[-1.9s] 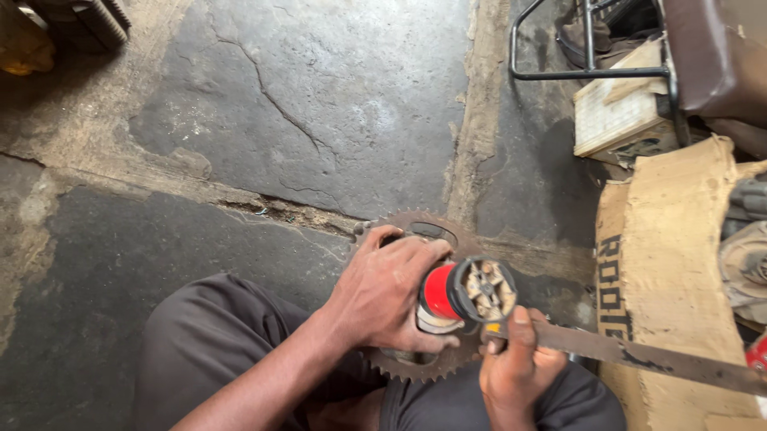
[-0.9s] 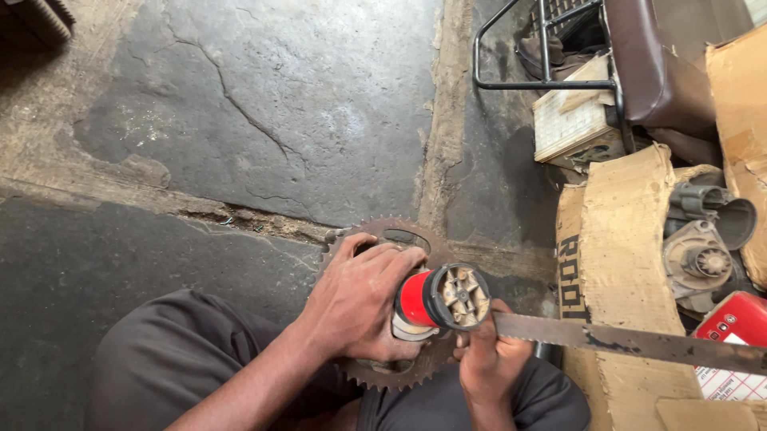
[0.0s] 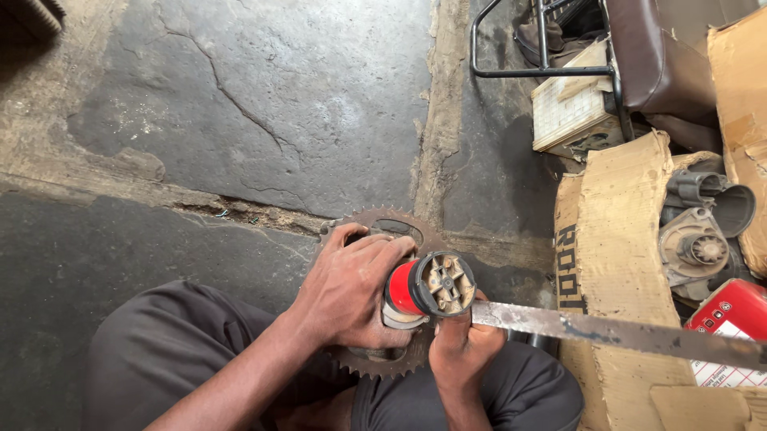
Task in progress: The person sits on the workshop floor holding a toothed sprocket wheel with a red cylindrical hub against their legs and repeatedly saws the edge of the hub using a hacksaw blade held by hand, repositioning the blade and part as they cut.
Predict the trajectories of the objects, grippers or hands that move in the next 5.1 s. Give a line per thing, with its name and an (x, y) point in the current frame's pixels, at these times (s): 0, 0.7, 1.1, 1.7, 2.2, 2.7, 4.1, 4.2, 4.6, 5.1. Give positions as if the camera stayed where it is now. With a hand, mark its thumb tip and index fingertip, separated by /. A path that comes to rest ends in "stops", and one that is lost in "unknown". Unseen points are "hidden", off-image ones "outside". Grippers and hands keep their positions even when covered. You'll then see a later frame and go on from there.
long rusty hacksaw blade: (605, 332) (594, 363) (600, 361) (590, 376) (601, 364) (602, 355) (605, 347) (604, 348) (584, 357) (598, 330)
right hand: (459, 301)/(450, 289) (450, 306)/(453, 288) (455, 301)/(446, 292) (451, 309)/(452, 288) (451, 308)/(447, 295) (455, 306)/(446, 296) (462, 305)/(450, 303) (476, 303)/(465, 309) (504, 322)/(481, 334) (456, 310)/(445, 304)

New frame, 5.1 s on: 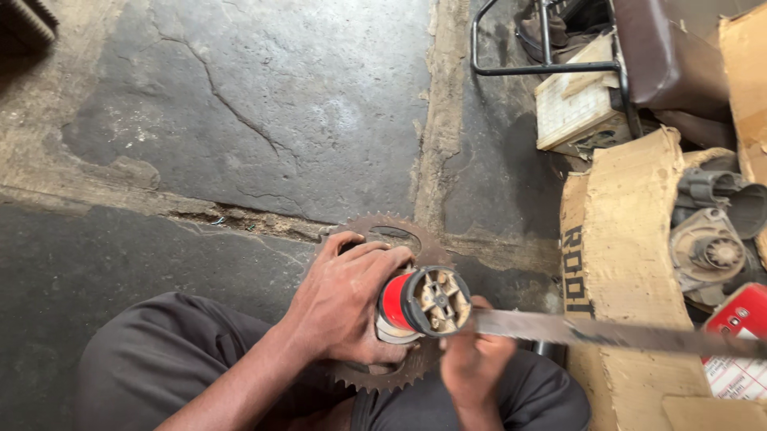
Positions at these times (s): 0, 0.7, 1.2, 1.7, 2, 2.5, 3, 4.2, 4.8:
long rusty hacksaw blade: (605, 334) (606, 362) (596, 330) (608, 310) (595, 320) (599, 341) (585, 304) (589, 313) (598, 369)
left hand: (408, 350)/(407, 252) (410, 346)/(408, 251) (408, 344)/(409, 248) (410, 343)/(410, 250) (410, 342)/(411, 251) (415, 346)/(410, 248) (417, 348)/(409, 248) (393, 343)/(411, 241) (395, 334)/(406, 242)
right hand: (458, 314)/(447, 308) (456, 312)/(450, 299) (461, 301)/(447, 304) (461, 299)/(446, 307) (462, 304)/(451, 305) (471, 312)/(458, 313) (470, 305)/(459, 308) (452, 293)/(441, 304) (441, 307)/(433, 323)

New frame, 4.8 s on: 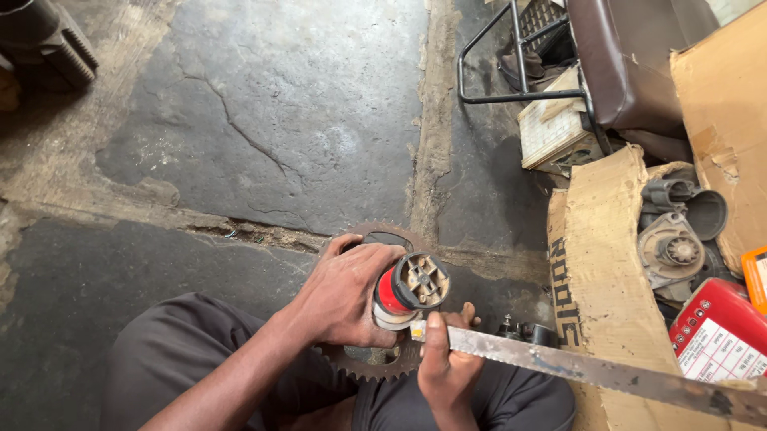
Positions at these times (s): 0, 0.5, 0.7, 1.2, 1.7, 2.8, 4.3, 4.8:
long rusty hacksaw blade: (581, 368) (591, 351) (585, 345) (581, 357) (583, 366) (559, 347) (552, 384) (562, 366)
left hand: (393, 339)/(401, 254) (399, 337)/(402, 251) (398, 336)/(401, 252) (399, 338)/(401, 255) (403, 339)/(404, 255) (399, 346)/(401, 261) (415, 349)/(399, 260) (409, 345)/(397, 258)
right hand: (435, 315)/(429, 331) (446, 306)/(436, 327) (451, 310)/(439, 322) (455, 314)/(440, 326) (455, 318)/(444, 313) (470, 322)/(451, 325) (432, 329)/(425, 311) (445, 319)/(439, 315)

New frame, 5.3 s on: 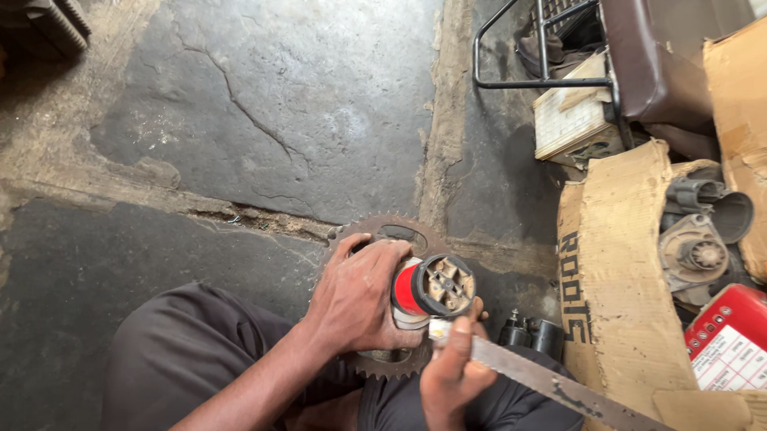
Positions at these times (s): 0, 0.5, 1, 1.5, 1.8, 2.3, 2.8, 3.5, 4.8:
long rusty hacksaw blade: (563, 389) (570, 384) (564, 392) (556, 379) (538, 384) (575, 374) (589, 372) (591, 372) (601, 358)
left hand: (421, 331)/(407, 245) (430, 339)/(408, 249) (428, 335)/(411, 247) (429, 335)/(414, 248) (431, 348)/(415, 256) (432, 341)/(411, 252) (424, 340)/(411, 252) (421, 335)/(413, 250) (414, 332)/(411, 248)
right hand: (468, 323)/(464, 300) (448, 322)/(442, 302) (458, 316)/(450, 300) (491, 322)/(465, 334) (496, 345)/(469, 353) (467, 322)/(454, 311) (468, 316)/(454, 310) (465, 310)/(456, 303) (456, 308)/(452, 300)

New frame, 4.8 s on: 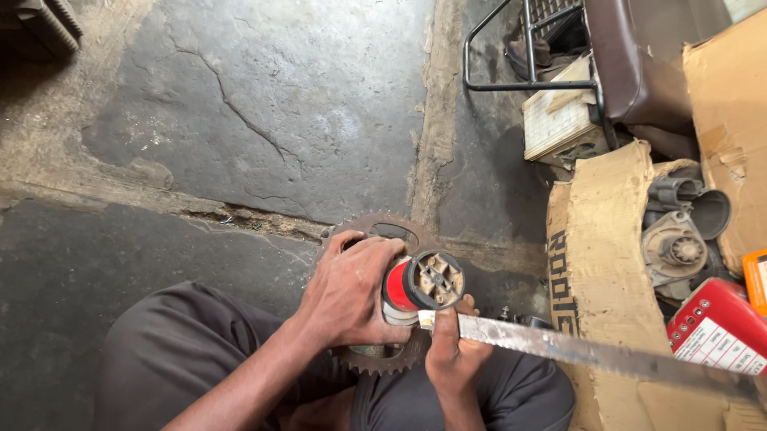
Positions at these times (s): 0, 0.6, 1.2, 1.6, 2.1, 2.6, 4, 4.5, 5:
long rusty hacksaw blade: (587, 353) (601, 324) (603, 332) (574, 340) (572, 382) (583, 363) (542, 387) (555, 377) (573, 374)
left hand: (406, 330)/(402, 248) (406, 330)/(400, 246) (405, 326)/(401, 246) (407, 332)/(401, 247) (409, 344)/(404, 253) (407, 340)/(404, 247) (422, 342)/(403, 249) (412, 333)/(401, 246) (413, 335)/(403, 249)
right hand: (447, 307)/(443, 299) (449, 301)/(440, 302) (448, 294)/(439, 299) (502, 305)/(488, 314) (471, 342)/(452, 339) (480, 312)/(465, 328) (449, 325)/(441, 317) (454, 316)/(443, 308) (457, 314)/(445, 314)

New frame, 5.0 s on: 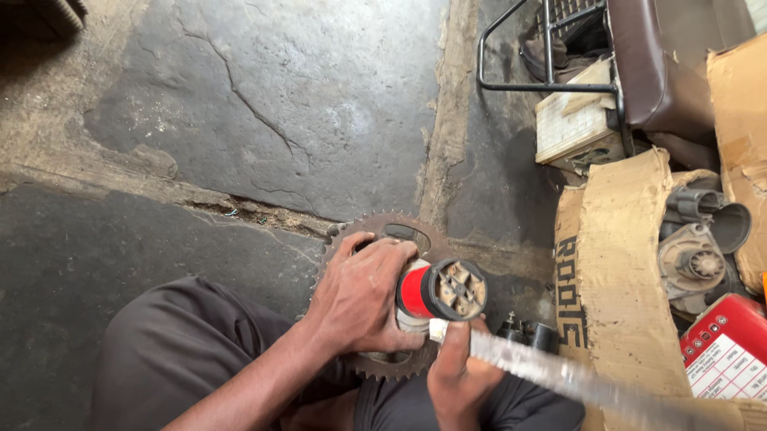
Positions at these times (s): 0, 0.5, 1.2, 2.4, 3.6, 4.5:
long rusty hacksaw blade: (581, 383) (596, 365) (589, 375) (596, 369) (591, 369) (551, 378)
left hand: (419, 336)/(413, 249) (420, 335)/(413, 248) (421, 335)/(414, 250) (417, 338)/(412, 249) (420, 334)/(413, 249) (435, 341)/(413, 251)
right hand: (464, 316)/(451, 316) (463, 318)/(452, 311) (460, 317)/(452, 301) (461, 312)/(459, 298) (466, 311)/(455, 304) (494, 336)/(470, 342)

